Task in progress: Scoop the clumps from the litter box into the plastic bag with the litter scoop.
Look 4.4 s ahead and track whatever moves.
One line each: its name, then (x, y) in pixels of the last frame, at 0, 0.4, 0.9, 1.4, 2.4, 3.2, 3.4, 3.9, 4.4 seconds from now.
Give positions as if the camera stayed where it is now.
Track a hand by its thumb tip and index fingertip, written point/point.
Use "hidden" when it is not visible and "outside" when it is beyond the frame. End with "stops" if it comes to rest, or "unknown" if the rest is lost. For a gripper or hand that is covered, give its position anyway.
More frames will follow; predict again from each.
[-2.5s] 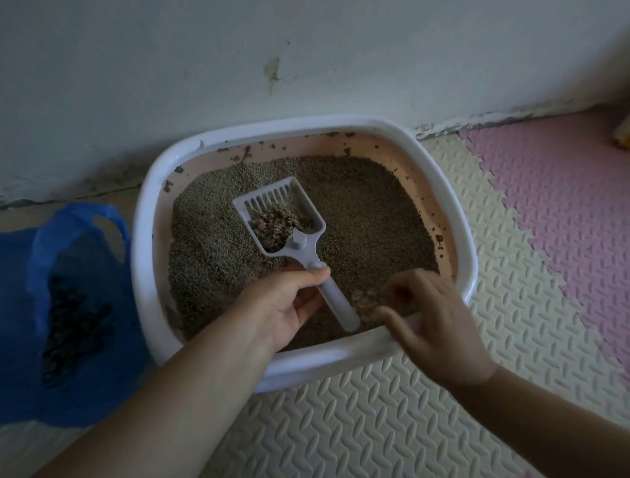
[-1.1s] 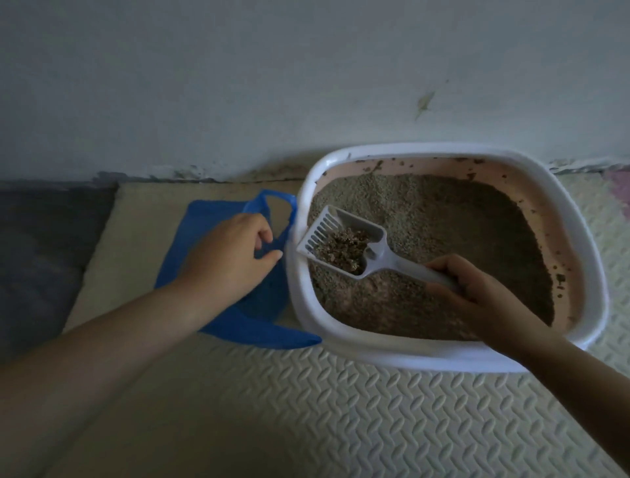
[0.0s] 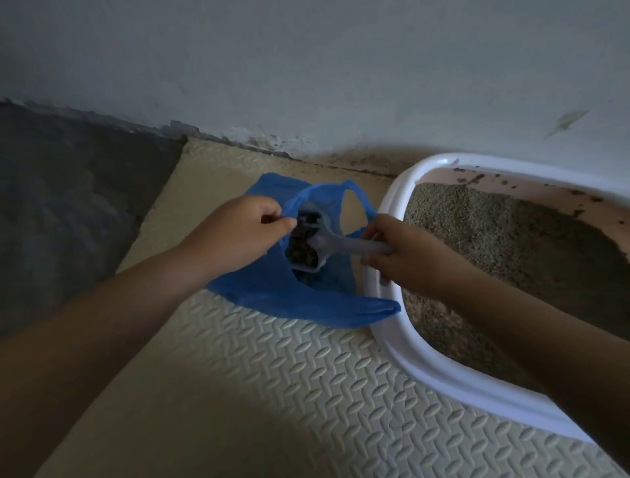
light grey slotted litter scoop: (321, 242) (308, 233) (308, 234) (380, 260) (562, 314) (616, 355) (567, 330) (483, 237) (562, 267)
blue plastic bag: (290, 264) (288, 261) (293, 263) (306, 269) (316, 242) stops
left hand: (294, 215)/(267, 236) (279, 217)/(263, 238) (284, 218)/(268, 239) (326, 235)/(296, 251) (435, 258)/(420, 216) (424, 254)/(420, 221) (418, 249)/(418, 213) (418, 240)/(409, 195) (419, 245)/(411, 198)
right hand: (364, 252)/(363, 244) (342, 234)/(333, 224) (358, 241)/(347, 239) (462, 264)/(444, 281) (622, 350)/(615, 335) outside (613, 359)/(603, 359) (486, 269)/(487, 273) (566, 317)/(569, 329)

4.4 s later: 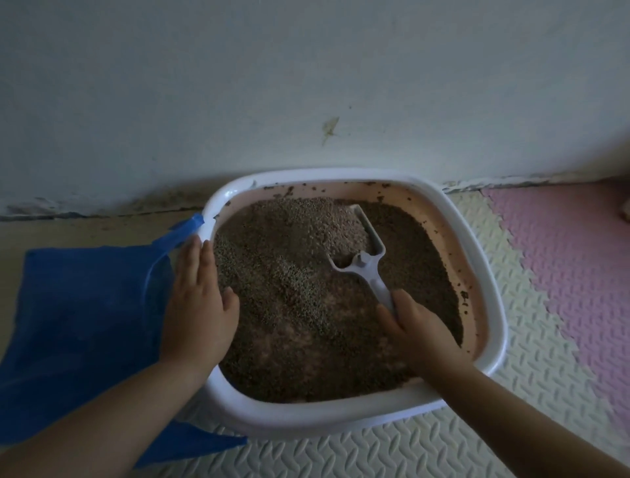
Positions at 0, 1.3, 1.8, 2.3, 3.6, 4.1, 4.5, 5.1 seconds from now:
light grey slotted litter scoop: (362, 260) (382, 271) (390, 266) (380, 237) (405, 281) (398, 250) (383, 237) (389, 239)
right hand: (375, 306)/(382, 315) (397, 308)/(397, 322) (408, 277)/(412, 291) (385, 251)/(382, 266) (417, 301)/(407, 308) (420, 258)/(423, 264) (383, 261)/(390, 253) (414, 290)/(411, 269)

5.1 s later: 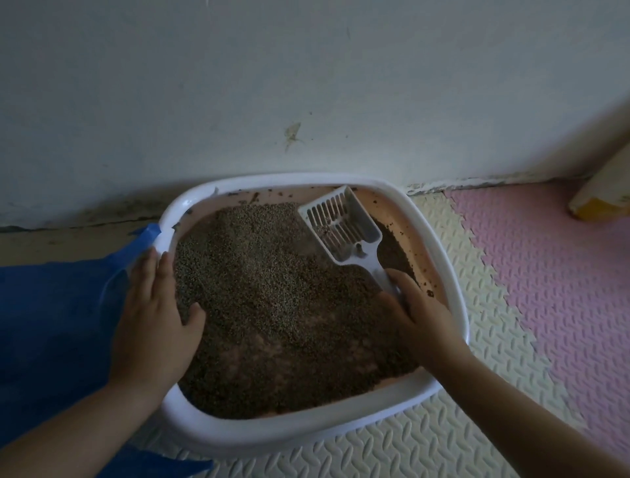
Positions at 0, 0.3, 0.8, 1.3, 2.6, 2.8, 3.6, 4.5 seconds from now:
light grey slotted litter scoop: (354, 242) (361, 256) (406, 300) (392, 280) (352, 252) (348, 256) (381, 294) (395, 325)
right hand: (380, 292)/(377, 272) (392, 301)/(382, 281) (430, 306)/(427, 296) (415, 287)/(414, 292) (376, 307)/(375, 283) (382, 309)/(379, 284) (413, 332)/(422, 322) (419, 354)/(433, 335)

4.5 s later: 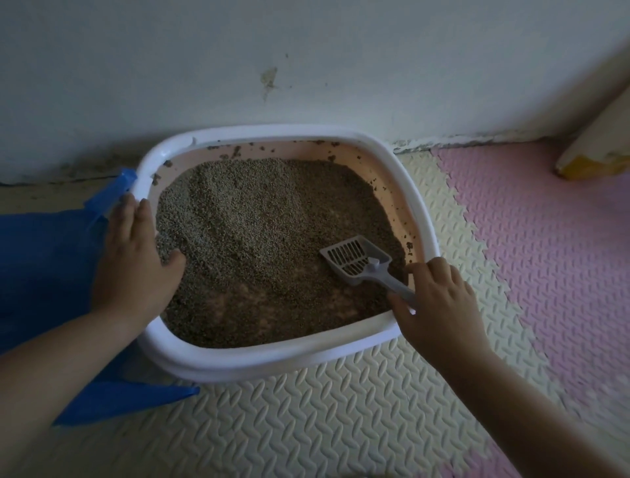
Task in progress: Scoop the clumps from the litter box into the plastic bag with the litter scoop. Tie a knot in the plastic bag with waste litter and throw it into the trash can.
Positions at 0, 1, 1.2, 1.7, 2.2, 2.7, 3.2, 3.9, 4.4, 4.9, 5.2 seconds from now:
light grey slotted litter scoop: (368, 266) (317, 280) (317, 280) (317, 280) (317, 280) hidden hidden hidden hidden hidden hidden
blue plastic bag: (47, 286) (57, 325) (59, 328) outside outside outside outside outside outside outside outside
left hand: (178, 247)/(141, 197) (106, 217)/(105, 216) (101, 213)/(99, 218) outside outside outside unknown
right hand: (392, 294)/(406, 278) (175, 414)/(177, 390) (179, 414)/(181, 391) (57, 313)/(67, 314) outside outside unknown

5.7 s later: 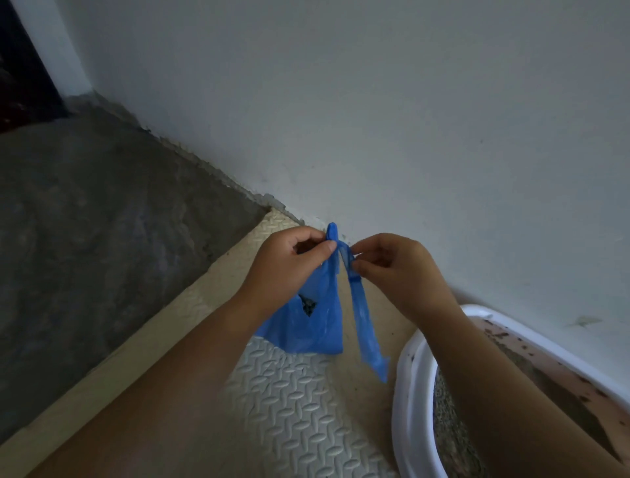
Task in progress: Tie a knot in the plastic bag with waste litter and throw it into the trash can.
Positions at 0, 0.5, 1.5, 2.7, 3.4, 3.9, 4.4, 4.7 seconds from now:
blue plastic bag: (310, 317) (300, 316) (297, 315) (304, 320) (297, 322) (300, 327) (306, 324) (309, 325)
left hand: (332, 242)/(336, 249) (323, 245)/(331, 249) (321, 247)/(327, 253) (305, 249)/(313, 263) (307, 246)/(316, 258) (316, 251)/(328, 262) (313, 251)/(322, 260) (314, 262)/(322, 273)
right hand: (355, 266)/(351, 255) (317, 275)/(318, 255) (324, 266)/(332, 265) (344, 285)/(337, 285) (334, 302)/(318, 283) (312, 297)/(320, 298) (330, 284)/(343, 283) (342, 283)/(343, 272)

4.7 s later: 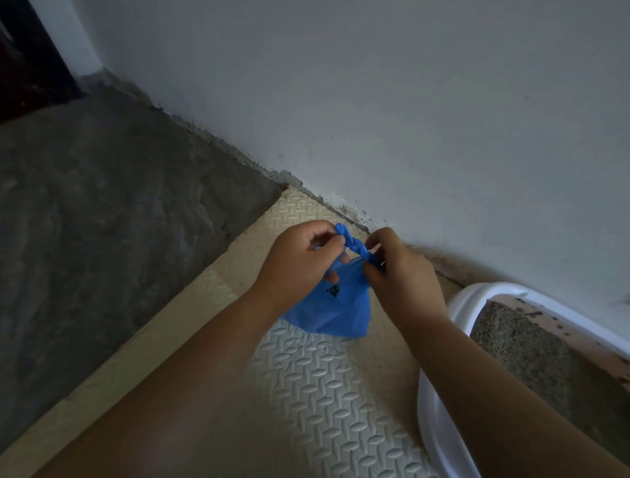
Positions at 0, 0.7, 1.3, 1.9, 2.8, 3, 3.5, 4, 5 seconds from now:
blue plastic bag: (333, 304) (338, 305) (335, 307) (327, 298) (302, 304) (305, 300) (318, 290) (318, 290) (301, 291)
left hand: (337, 238)/(347, 249) (340, 249)/(352, 257) (341, 245)/(342, 260) (319, 228)/(334, 230) (200, 282)/(205, 285) (214, 247)/(224, 247) (331, 219)/(336, 213) (335, 215)/(343, 213) (307, 215)/(299, 221)
right hand: (367, 260)/(368, 248) (375, 273)/(370, 267) (389, 278)/(375, 272) (392, 258)/(394, 263) (441, 293)/(434, 300) (432, 254)/(427, 259) (375, 172)/(368, 176) (382, 175)/(377, 177) (318, 255)/(318, 238)

